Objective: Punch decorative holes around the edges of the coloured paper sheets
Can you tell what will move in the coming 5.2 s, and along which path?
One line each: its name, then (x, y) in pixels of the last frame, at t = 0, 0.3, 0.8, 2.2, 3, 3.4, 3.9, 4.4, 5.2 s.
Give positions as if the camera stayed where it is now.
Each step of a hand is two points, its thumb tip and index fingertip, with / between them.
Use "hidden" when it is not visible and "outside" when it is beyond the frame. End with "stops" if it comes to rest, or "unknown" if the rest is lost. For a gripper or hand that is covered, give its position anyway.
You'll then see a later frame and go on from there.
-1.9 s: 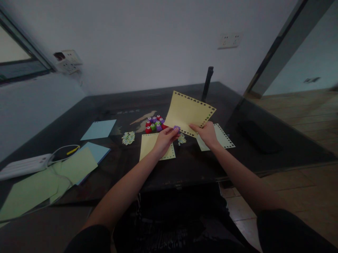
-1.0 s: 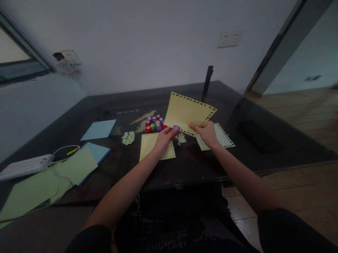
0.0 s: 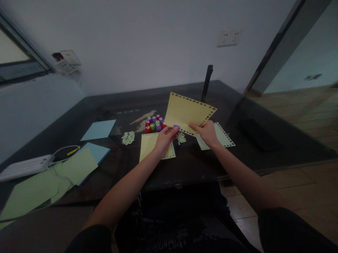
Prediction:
yellow paper sheet with punched edges: (188, 114) (188, 114) (188, 114) (192, 114) (193, 115) (195, 114) (198, 113) (202, 108) (218, 111)
purple craft punch: (176, 129) (176, 129) (175, 129) (178, 131) (180, 131) (181, 132) (182, 133) (182, 134) (179, 136)
left hand: (178, 128)/(177, 129) (178, 128)/(177, 129) (178, 128)/(177, 129) (180, 129)/(181, 130) (183, 130)/(183, 131) (184, 132)/(182, 128) (186, 137)/(181, 128) (186, 141)/(183, 129) (178, 142)/(184, 130)
right hand: (189, 125)/(189, 121) (189, 125)/(189, 121) (189, 125)/(189, 121) (192, 127)/(192, 123) (194, 128)/(194, 123) (195, 127)/(195, 122) (197, 125)/(198, 121) (200, 122)/(201, 119) (215, 125)/(214, 122)

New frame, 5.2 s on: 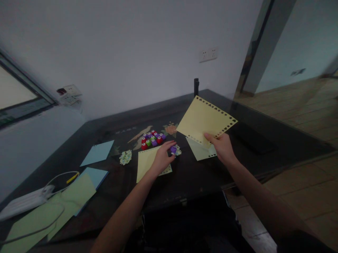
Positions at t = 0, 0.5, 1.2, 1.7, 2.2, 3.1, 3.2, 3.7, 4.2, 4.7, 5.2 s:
yellow paper sheet with punched edges: (205, 121) (215, 119) (228, 116) (231, 116) (211, 126) (204, 134) (205, 138) (206, 144) stops
purple craft punch: (173, 150) (177, 144) (188, 125) (189, 126) stops
left hand: (173, 155)/(177, 143) (179, 148)/(179, 140) (190, 126)/(190, 127) (192, 125)/(191, 125) unknown
right hand: (204, 134)/(204, 131) (216, 131)/(216, 129) (228, 129)/(231, 126) (231, 129)/(233, 125) (220, 132)/(219, 128) (218, 131)/(217, 127) (219, 134)/(218, 129) (220, 140)/(218, 136) stops

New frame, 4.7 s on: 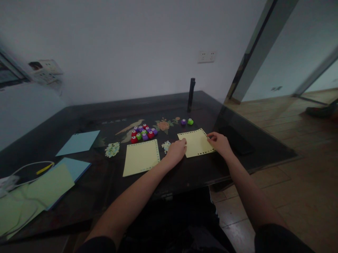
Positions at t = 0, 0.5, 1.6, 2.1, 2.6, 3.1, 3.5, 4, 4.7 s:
yellow paper sheet with punched edges: (142, 157) (142, 157) (142, 157) (142, 157) (140, 157) (141, 158) (140, 158) (136, 146) (138, 136)
left hand: (185, 147)/(186, 144) (185, 146)/(187, 142) (136, 151)/(135, 143) (136, 153)/(135, 144) (135, 153)/(135, 144) (133, 150)/(134, 144) (131, 146)/(131, 147) (125, 135)/(125, 135) (135, 142)/(137, 144)
right hand: (209, 140)/(207, 138) (209, 139)/(207, 138) (153, 143)/(154, 139) (152, 147)/(152, 141) (153, 147)/(152, 140) (153, 147)/(153, 143) (154, 145)/(154, 143) (150, 141)/(149, 140) (153, 132)/(154, 132)

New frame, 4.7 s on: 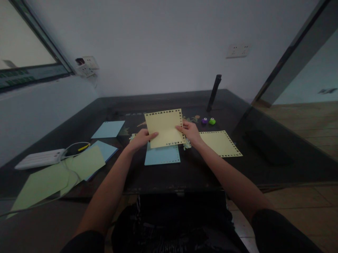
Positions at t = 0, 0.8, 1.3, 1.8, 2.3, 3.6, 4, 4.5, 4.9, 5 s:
yellow paper sheet with punched edges: (165, 129) (147, 116) (148, 115) (158, 116) (172, 116) (176, 117) (180, 117) stops
purple craft punch: (175, 127) (175, 127) (179, 128) (184, 129) (190, 130) (190, 133) stops
left hand: (157, 134)/(158, 137) (149, 126)/(149, 129) (153, 128)/(152, 130) (163, 131)/(162, 132) (179, 131)/(178, 133) (182, 135)/(182, 135) (181, 136)/(181, 137) (181, 136)/(181, 138) (181, 136)/(180, 140) (181, 136)/(179, 141)
right hand: (176, 127)/(175, 127) (173, 120)/(172, 121) (167, 124)/(170, 124) unknown

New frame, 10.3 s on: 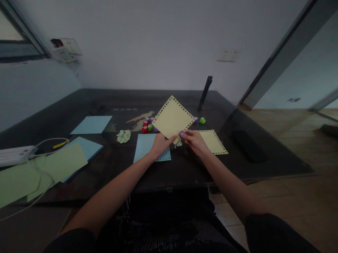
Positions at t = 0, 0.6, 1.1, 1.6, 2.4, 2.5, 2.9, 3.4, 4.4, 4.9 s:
purple craft punch: (182, 134) (182, 133) (181, 134) (182, 135) (187, 134) (187, 135) (186, 136) (186, 135) (204, 117) (211, 120)
right hand: (180, 134)/(181, 135) (180, 134)/(181, 135) (180, 135)/(180, 132) (182, 132)/(181, 132) (187, 127)/(184, 133) (187, 127)/(184, 134) (184, 128)/(182, 136) (185, 128)/(183, 135) (200, 120)/(200, 117) (209, 121)/(210, 118)

